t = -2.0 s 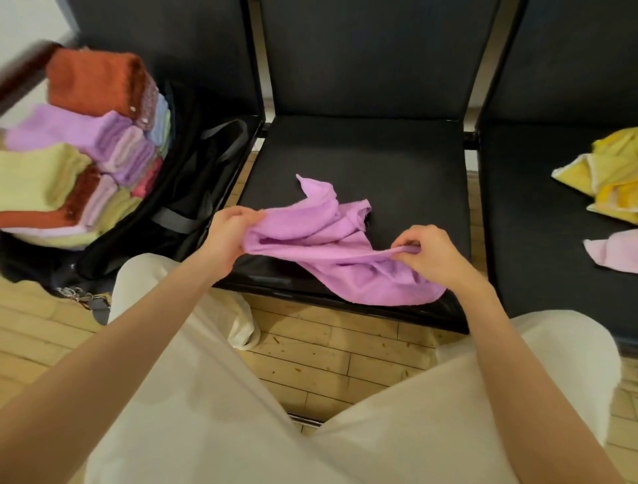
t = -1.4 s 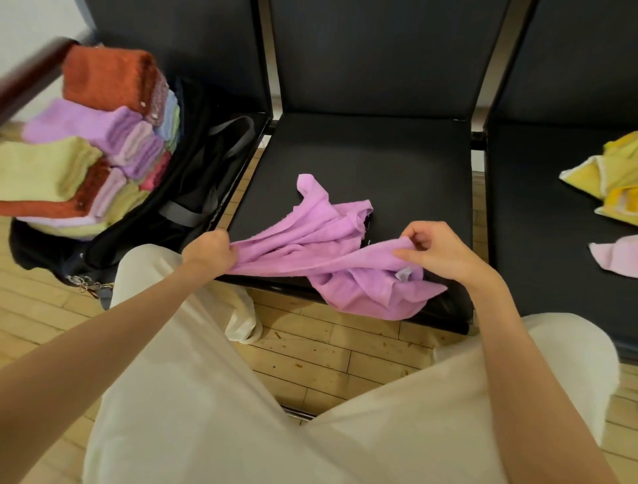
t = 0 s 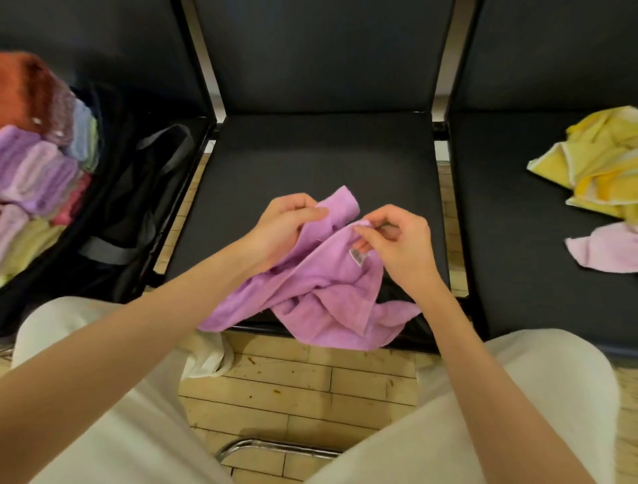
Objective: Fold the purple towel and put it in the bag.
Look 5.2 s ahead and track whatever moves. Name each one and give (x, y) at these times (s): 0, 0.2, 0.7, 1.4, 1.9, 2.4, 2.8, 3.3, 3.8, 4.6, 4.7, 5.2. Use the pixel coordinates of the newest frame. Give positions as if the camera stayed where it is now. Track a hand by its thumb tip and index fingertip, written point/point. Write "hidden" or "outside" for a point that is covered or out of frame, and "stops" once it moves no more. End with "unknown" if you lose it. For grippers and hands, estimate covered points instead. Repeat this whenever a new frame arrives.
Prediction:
purple towel: (319, 281) (319, 283) (316, 284) (298, 289) (312, 288) (269, 284) (264, 250) (246, 9) (278, 207) (259, 243) (260, 242) (279, 232)
left hand: (327, 214)/(322, 220) (326, 233)/(319, 234) (322, 238)/(327, 235) (200, 298)/(196, 291) (151, 263)/(151, 269) outside outside outside (159, 226)/(175, 232) (320, 344)/(327, 310) (351, 332)/(350, 309) (351, 319)/(343, 323)
right hand: (360, 228)/(361, 226) (360, 228)/(366, 209) (360, 225)/(358, 216) (354, 244)/(356, 239) (440, 190)/(438, 188) outside (621, 43)/(603, 58) outside (384, 261)/(390, 261) (369, 315)/(370, 311) (368, 313)/(367, 304) (399, 186)/(407, 187)

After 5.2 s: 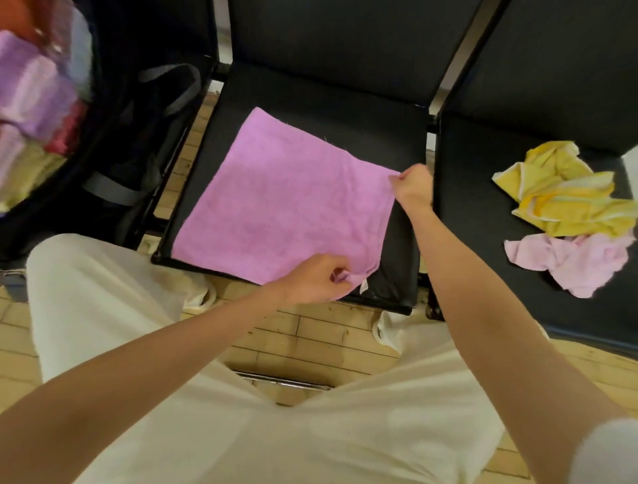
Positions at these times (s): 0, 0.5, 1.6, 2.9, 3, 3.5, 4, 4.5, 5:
purple towel: (289, 200) (289, 202) (251, 207) (263, 208) (267, 215) (281, 238) (286, 227) (287, 225) (284, 260)
left hand: (347, 282)/(340, 284) (340, 293)/(335, 288) (211, 252)/(204, 251) (235, 281)/(226, 236) (227, 267)/(231, 246) (244, 223)/(241, 229) (254, 229)/(241, 208) (250, 257)/(253, 253) (248, 252)/(245, 255)
right hand: (395, 176)/(401, 178) (403, 181)/(411, 175) (285, 124)/(293, 117) (280, 271)/(287, 267) (292, 269)/(300, 269) (333, 235)/(338, 242) (332, 243)/(337, 230) (322, 275)/(316, 241) (336, 265)/(337, 260)

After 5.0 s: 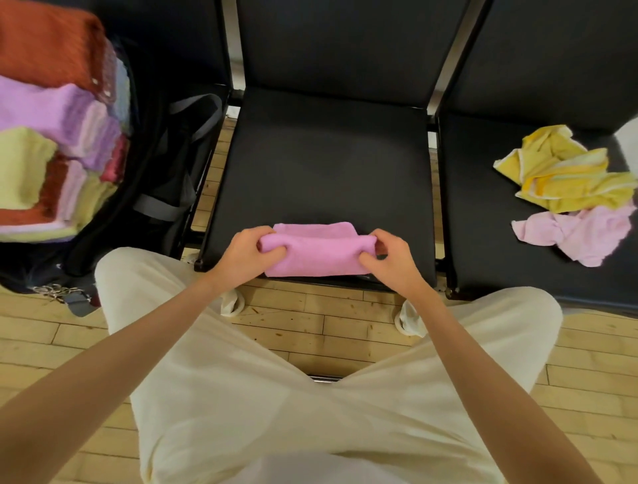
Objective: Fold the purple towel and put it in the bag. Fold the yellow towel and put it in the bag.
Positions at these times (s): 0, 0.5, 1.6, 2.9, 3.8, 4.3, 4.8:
purple towel: (318, 250) (315, 236) (2, 64) (19, 95) stops
yellow towel with white trim: (563, 172) (563, 172) (563, 172) (563, 172) (563, 172) (536, 182) (511, 159)
left hand: (284, 248)/(281, 251) (290, 231)/(271, 220) outside (281, 193)/(276, 161) (521, 197)/(540, 172) (500, 185)/(499, 182) (479, 140)/(477, 141)
right hand: (361, 254)/(362, 250) (343, 230)/(358, 234) (64, 79)/(47, 57) (385, 203)/(401, 176) (576, 195)/(596, 157) (550, 212)/(544, 208) (592, 128)/(596, 144)

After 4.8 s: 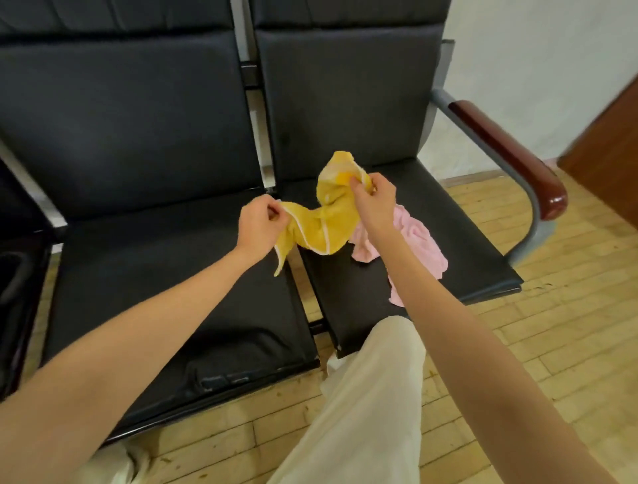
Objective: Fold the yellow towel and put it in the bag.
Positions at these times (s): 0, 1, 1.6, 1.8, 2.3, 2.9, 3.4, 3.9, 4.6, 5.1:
yellow towel with white trim: (325, 215) (169, 330) (172, 333) (172, 331) (165, 326) (167, 321) (141, 322) (139, 341) (130, 349) (138, 331)
left hand: (282, 213)/(281, 214) (110, 392)/(114, 379) (146, 390)/(142, 380) (148, 387)/(143, 382) (134, 371)/(122, 377) (50, 323)/(47, 341) outside (18, 302)/(39, 290) outside outside
right hand: (355, 180)/(360, 192) (255, 304)/(282, 265) (199, 286)/(184, 281) (202, 288)/(188, 287) (201, 253)/(201, 258) (255, 258)/(251, 266) (225, 290)/(228, 295) (230, 331)/(216, 338) (219, 327)/(224, 332) (223, 291)/(228, 287)

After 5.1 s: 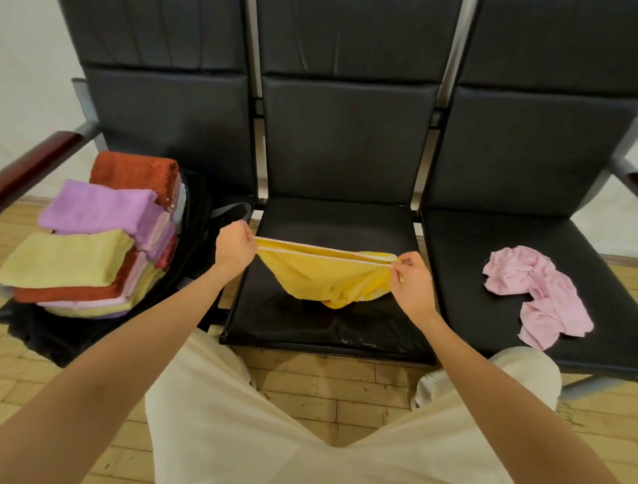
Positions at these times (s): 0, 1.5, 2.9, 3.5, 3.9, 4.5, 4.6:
yellow towel with white trim: (325, 274) (327, 224) (325, 282) (325, 272) (325, 273) (320, 279) (313, 278)
left hand: (246, 237)/(249, 240) (247, 131)/(251, 139) (296, 335)/(303, 328) (375, 309)/(373, 306) (358, 316)/(350, 311) (321, 311)/(308, 312) (306, 307)/(291, 311)
right hand: (393, 267)/(393, 266) (417, 181)/(413, 178) (383, 327)/(378, 325) (411, 292)/(413, 294) (391, 270)/(393, 271) (351, 234)/(357, 233) (335, 233)/(341, 232)

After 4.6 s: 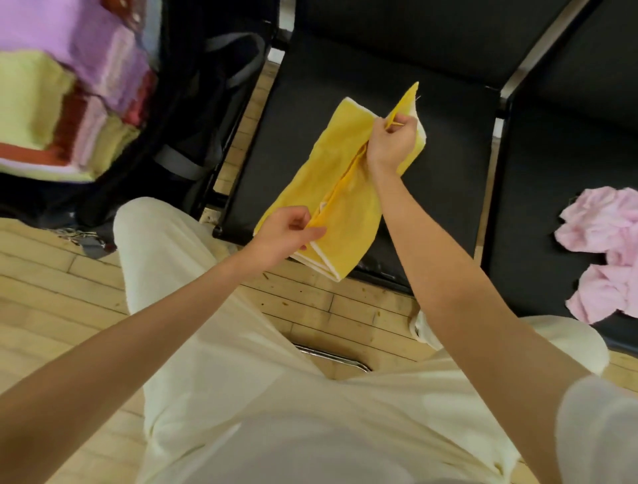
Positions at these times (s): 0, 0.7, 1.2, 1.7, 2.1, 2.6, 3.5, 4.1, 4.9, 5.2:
yellow towel with white trim: (339, 188) (325, 188) (330, 191) (339, 201) (350, 225) (346, 212) (352, 215) (339, 239) (316, 203) (157, 94)
left hand: (323, 230)/(302, 233) (261, 222)/(264, 204) (275, 240)/(288, 222) (286, 264)/(290, 245) (319, 230)/(313, 243) (320, 214)/(307, 218) (321, 239)/(313, 239) (303, 204)/(301, 220) (288, 192)/(265, 188) (89, 77)/(80, 80)
right hand: (383, 122)/(392, 121) (324, 158)/(330, 148) (329, 294)/(322, 264) (352, 265)/(354, 264) (396, 248)/(397, 249) (388, 227)/(390, 235) (386, 251)/(387, 251) (371, 238)/(382, 230) (344, 202)/(360, 202) (202, 102)/(232, 89)

